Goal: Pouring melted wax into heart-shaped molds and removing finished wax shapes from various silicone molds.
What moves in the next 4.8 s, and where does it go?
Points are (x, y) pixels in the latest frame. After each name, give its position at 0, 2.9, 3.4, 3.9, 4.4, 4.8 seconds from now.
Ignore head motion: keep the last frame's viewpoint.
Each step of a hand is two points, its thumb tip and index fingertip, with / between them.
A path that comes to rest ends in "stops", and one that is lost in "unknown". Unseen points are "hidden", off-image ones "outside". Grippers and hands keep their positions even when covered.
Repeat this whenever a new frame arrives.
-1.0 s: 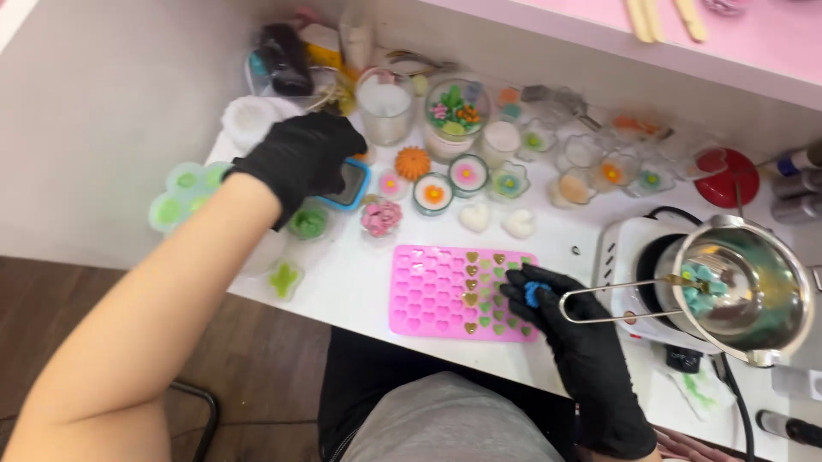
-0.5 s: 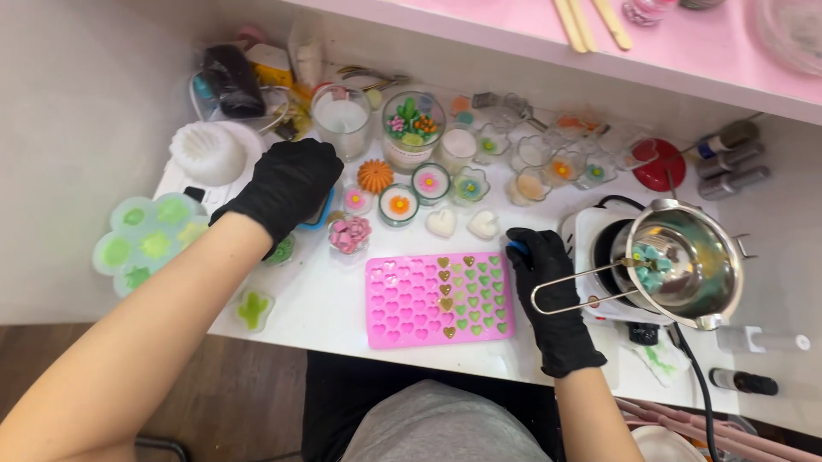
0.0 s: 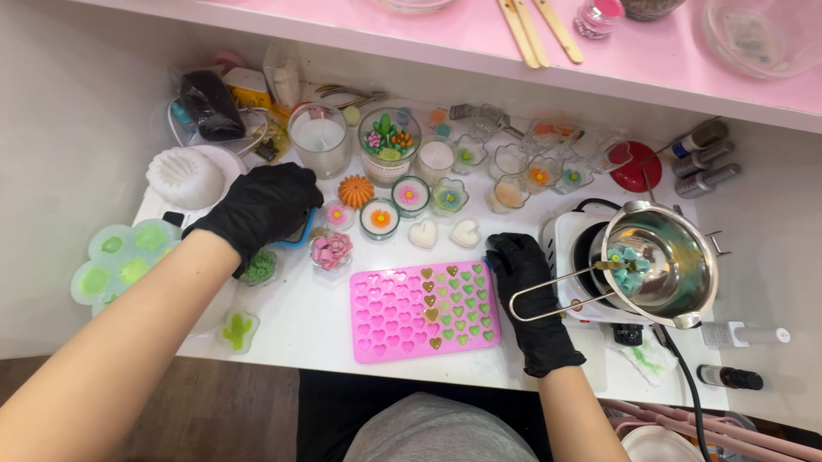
blue square silicone mold: (298, 228) (298, 228) (298, 228) (299, 225) (387, 338) (344, 384)
gray square wax block: (296, 226) (296, 226) (296, 226) (298, 224) (380, 341) (359, 366)
left hand: (304, 209)/(318, 203) (290, 207)/(301, 194) (293, 237)/(316, 205) (288, 241)/(317, 199) (395, 359)/(407, 271) (303, 366)/(336, 310)

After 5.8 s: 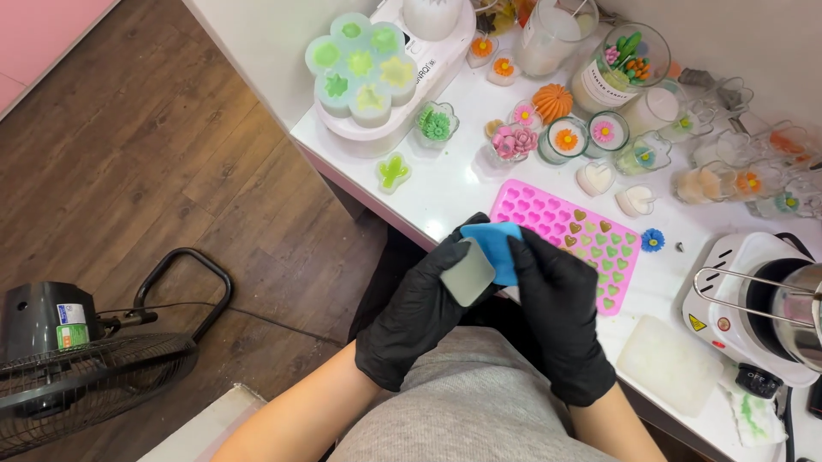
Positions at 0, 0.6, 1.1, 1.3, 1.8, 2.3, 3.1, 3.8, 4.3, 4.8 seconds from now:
blue square silicone mold: (496, 250) (566, 121) (476, 100) (470, 113) stops
gray square wax block: (467, 272) (462, 271) (440, 269) (439, 267) (469, 217) (498, 215) (551, 210) stops
long gold spoon: (786, 302) (786, 302) (786, 302) (786, 302) (786, 302) (786, 302) (786, 302) outside outside outside
left hand: (457, 243)/(487, 220) (454, 260)/(498, 228) (435, 260)/(469, 239) (433, 258)/(465, 238) (460, 233)/(474, 192) (454, 227)/(480, 173) (583, 261)/(609, 236) (575, 278)/(595, 248) (569, 280)/(597, 252) (573, 281)/(601, 255)
right hand: (509, 256)/(516, 230) (589, 119)/(598, 89) (493, 82)/(497, 64) (491, 96)/(493, 84) (531, 148)/(535, 117) (572, 357)/(583, 332) outside outside outside outside

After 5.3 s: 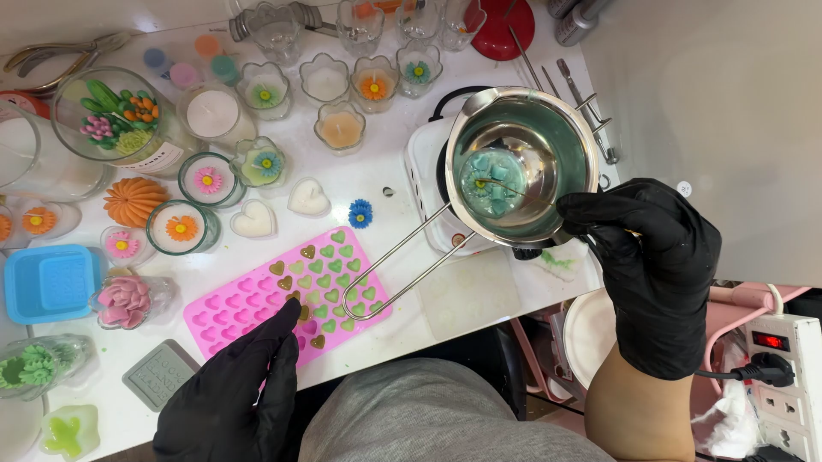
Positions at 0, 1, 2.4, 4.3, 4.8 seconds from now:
long gold spoon: (555, 205) (561, 194) (573, 187) hidden hidden
left hand: (288, 353)/(290, 307) (297, 351)/(292, 311) (308, 355)/(303, 303) (222, 402)/(212, 411) (201, 397)/(195, 406)
right hand: (575, 216)/(587, 203) (586, 212)/(587, 191) (618, 189)/(622, 182) unknown

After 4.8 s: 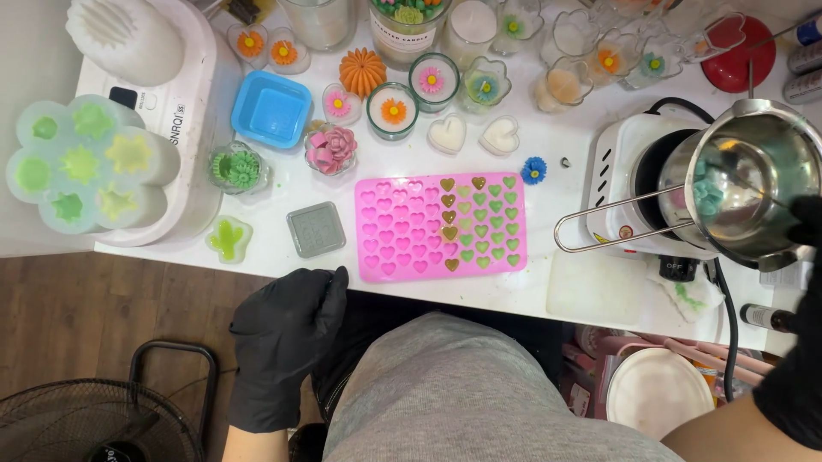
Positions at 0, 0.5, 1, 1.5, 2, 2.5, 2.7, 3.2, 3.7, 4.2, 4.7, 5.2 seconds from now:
long gold spoon: hidden hidden outside (810, 247) (790, 238) (805, 250) (782, 245) (790, 266) (754, 253) outside outside (781, 246)
steel melting pot with wire handle: (755, 182) (755, 182) (755, 182) (755, 182) (755, 182) (755, 182) (755, 182) (755, 182) (755, 182) (755, 182) (764, 202) (784, 205)
left hand: (340, 279)/(331, 285) (344, 284)/(336, 282) (343, 285)/(334, 287) (341, 293)/(342, 284) (350, 289)/(346, 283) (354, 285)/(362, 269) (352, 288)/(360, 270) (333, 296)/(336, 276) (401, 277)/(407, 255) (560, 269)/(618, 189) (562, 246)/(583, 234) (608, 253)/(616, 267)

